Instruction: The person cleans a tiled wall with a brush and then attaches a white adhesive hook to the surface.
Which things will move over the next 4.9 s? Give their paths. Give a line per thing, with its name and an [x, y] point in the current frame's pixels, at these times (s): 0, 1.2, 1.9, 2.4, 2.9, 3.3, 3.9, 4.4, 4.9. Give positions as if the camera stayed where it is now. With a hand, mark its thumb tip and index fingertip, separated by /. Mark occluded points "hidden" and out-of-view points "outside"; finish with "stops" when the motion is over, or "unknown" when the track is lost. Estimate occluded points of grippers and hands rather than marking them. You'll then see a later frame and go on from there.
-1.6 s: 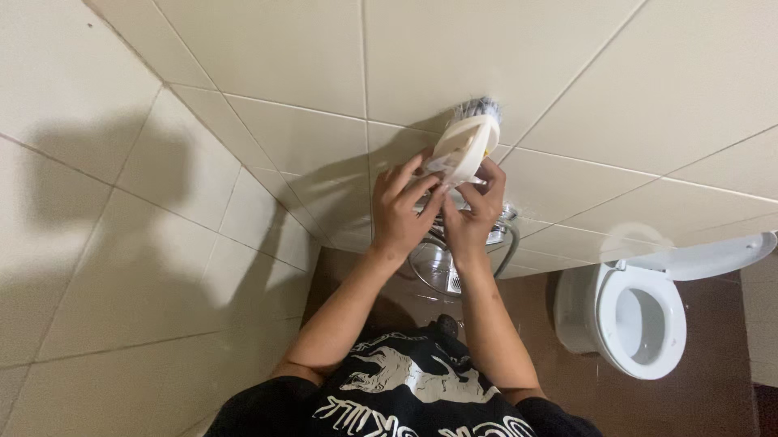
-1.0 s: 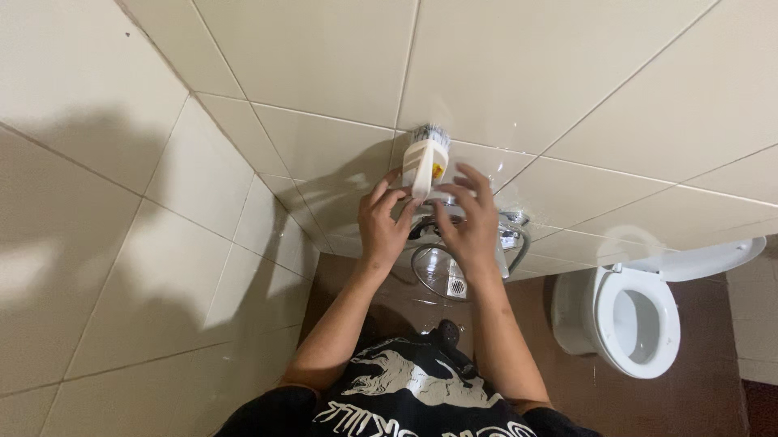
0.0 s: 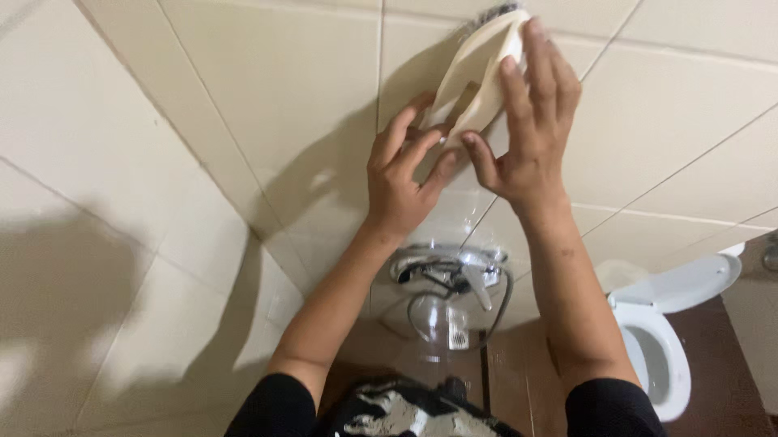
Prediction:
white plastic scrub brush: [478, 75] outside outside outside outside outside outside outside outside
left hand: [457, 152]/[440, 132] outside outside outside outside outside outside outside outside
right hand: [459, 130]/[506, 62] outside outside outside outside outside outside outside outside

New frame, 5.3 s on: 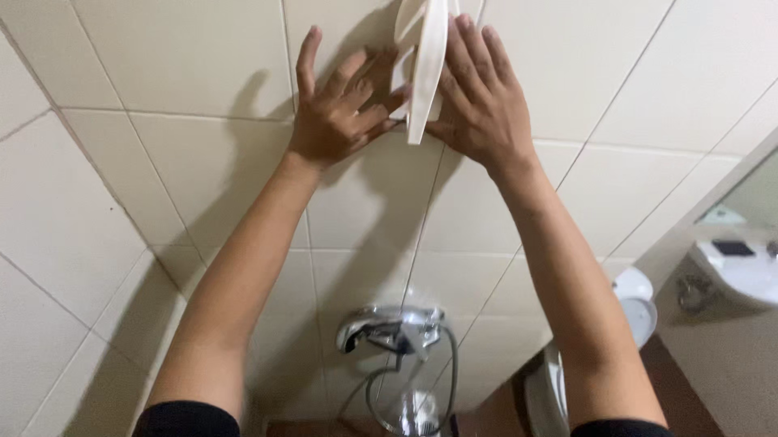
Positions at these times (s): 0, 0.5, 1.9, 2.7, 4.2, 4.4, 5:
white plastic scrub brush: [424, 58] outside outside outside [466, 222] [450, 316] outside
left hand: [401, 117]/[408, 88] [417, 27]/outside [476, 6]/outside [486, 8]/outside [449, 211]/[440, 177] [430, 304]/[403, 260] [425, 424]/[396, 374]
right hand: [409, 126]/[429, 45] [425, 31]/outside outside [530, 14]/outside [478, 204]/[541, 175] [456, 307]/[515, 275] [463, 435]/[472, 387]

